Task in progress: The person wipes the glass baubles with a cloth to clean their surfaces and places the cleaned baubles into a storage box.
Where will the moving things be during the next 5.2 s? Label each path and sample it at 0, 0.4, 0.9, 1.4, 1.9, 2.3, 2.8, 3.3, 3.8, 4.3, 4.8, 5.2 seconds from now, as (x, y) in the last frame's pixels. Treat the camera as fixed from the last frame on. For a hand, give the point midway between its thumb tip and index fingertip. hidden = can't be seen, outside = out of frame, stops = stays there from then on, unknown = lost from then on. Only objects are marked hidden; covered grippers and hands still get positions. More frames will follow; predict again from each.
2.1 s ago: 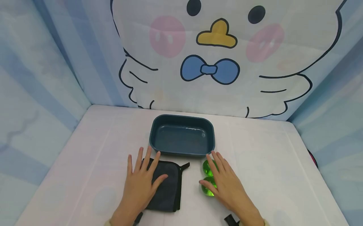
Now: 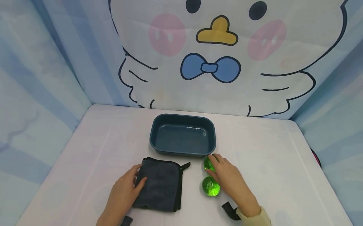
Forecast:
dark gray cloth: (159, 185) (158, 185) (158, 185) (158, 185) (156, 183) (158, 181) (160, 179) (166, 177) (172, 175) (176, 172) (179, 171) (181, 170)
green glass bauble: (211, 165) (211, 164) (212, 164) (214, 164) (215, 164) (213, 163) (208, 163) (193, 165) (186, 164) (188, 162) (190, 162) (192, 162)
left hand: (146, 171) (145, 172) (145, 172) (146, 170) (144, 167) (149, 164) (154, 161) (161, 159) (167, 157) (171, 161) (178, 169) (183, 170)
right hand: (208, 162) (207, 163) (208, 163) (211, 163) (211, 163) (210, 163) (204, 162) (189, 165) (183, 164) (184, 163) (186, 163) (188, 162)

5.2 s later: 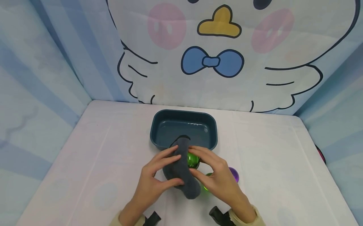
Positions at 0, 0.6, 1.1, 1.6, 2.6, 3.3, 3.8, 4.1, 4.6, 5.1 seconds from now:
dark gray cloth: (181, 169) (180, 166) (180, 168) (181, 170) (182, 173) (182, 175) (181, 174) (182, 176) (183, 180) (184, 181)
green glass bauble: (192, 160) (192, 159) (191, 161) (193, 165) (195, 166) (194, 166) (193, 166) (191, 165) (195, 170) (197, 170)
left hand: (183, 168) (186, 165) (188, 164) (191, 166) (193, 167) (193, 168) (190, 166) (187, 165) (192, 169) (194, 172)
right hand: (189, 160) (189, 158) (189, 159) (202, 159) (198, 165) (198, 163) (202, 167) (196, 170) (198, 170) (199, 168)

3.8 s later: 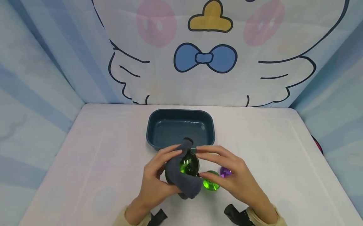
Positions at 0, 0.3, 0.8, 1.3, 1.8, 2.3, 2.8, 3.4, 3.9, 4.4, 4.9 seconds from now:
dark gray cloth: (177, 174) (179, 176) (179, 180) stops
right hand: (198, 166) (192, 169) (194, 169) (195, 167) (196, 176) (197, 169) (197, 172) (196, 167) (195, 176) (197, 168) (199, 167)

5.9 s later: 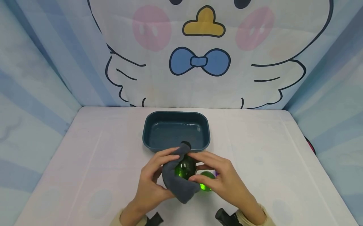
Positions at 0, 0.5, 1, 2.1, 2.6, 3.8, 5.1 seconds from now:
right hand: (190, 165) (189, 176) (190, 168) (190, 180) (192, 174) (192, 175) (195, 175)

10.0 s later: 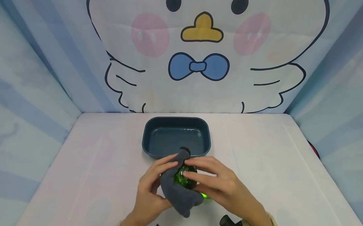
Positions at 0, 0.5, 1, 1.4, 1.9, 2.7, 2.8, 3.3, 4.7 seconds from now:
right hand: (190, 181) (193, 176) (190, 180) (192, 175) (190, 184) (192, 175) (194, 178) (191, 180) (192, 173)

